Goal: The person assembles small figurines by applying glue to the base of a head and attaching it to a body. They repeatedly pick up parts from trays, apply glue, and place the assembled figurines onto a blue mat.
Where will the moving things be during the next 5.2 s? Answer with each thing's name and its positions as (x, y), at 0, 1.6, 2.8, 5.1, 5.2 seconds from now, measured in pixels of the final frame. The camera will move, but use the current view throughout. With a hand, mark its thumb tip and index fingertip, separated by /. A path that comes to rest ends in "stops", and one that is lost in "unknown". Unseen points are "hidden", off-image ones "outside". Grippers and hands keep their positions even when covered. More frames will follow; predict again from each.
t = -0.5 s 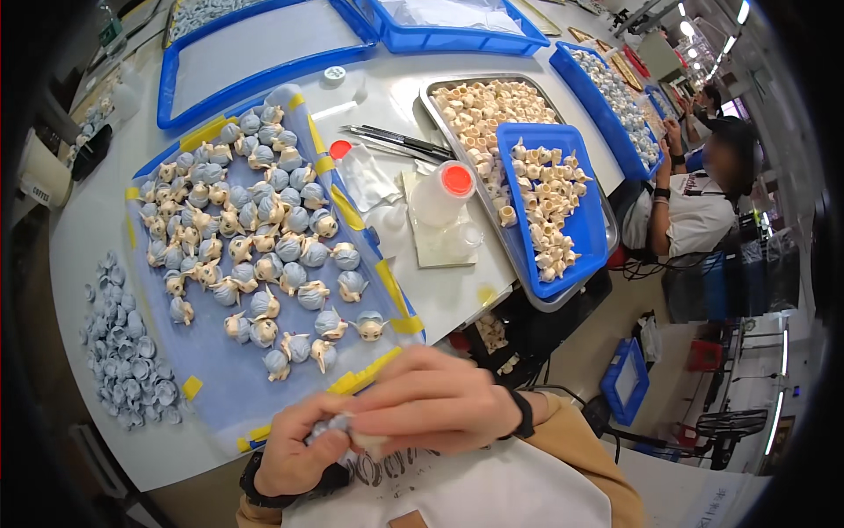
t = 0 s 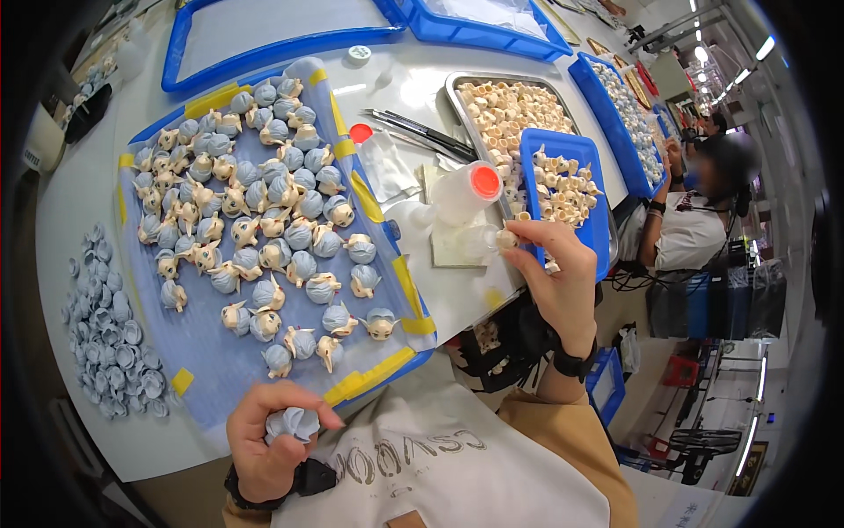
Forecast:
cream figurine head: (505, 239) (359, 424) hidden hidden hidden
light blue figurine hair piece: (301, 424) (343, 422) hidden hidden hidden
light blue figurine hair piece: (277, 426) (296, 430) hidden (293, 439) (293, 439)
left hand: (290, 441)/(307, 390) (345, 443)/(331, 408) unknown
right hand: (510, 254)/(516, 228) (374, 433)/(353, 407) (580, 271)/(590, 242) (508, 248)/(502, 223) (507, 248)/(500, 223)

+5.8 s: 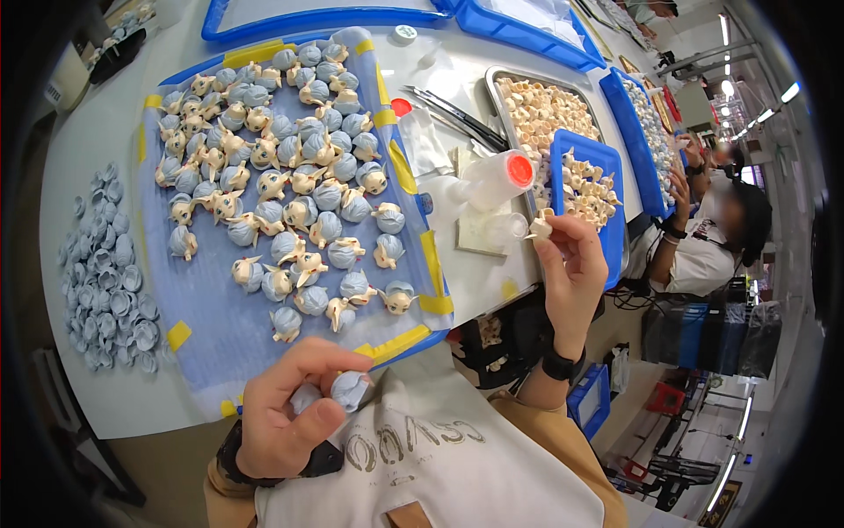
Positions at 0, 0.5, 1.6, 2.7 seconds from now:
cream figurine head: (541, 228) (535, 236) (368, 396) (252, 104)
light blue figurine hair piece: (350, 389) (370, 381) (354, 388) (260, 110)
left hand: (338, 403)/(355, 360) (354, 399)/(370, 349) (326, 356)/(366, 376) (276, 115)/(259, 110)
right hand: (539, 241)/(550, 221) (531, 248)/(544, 228) (364, 403)/(354, 365) (611, 282)/(622, 260)

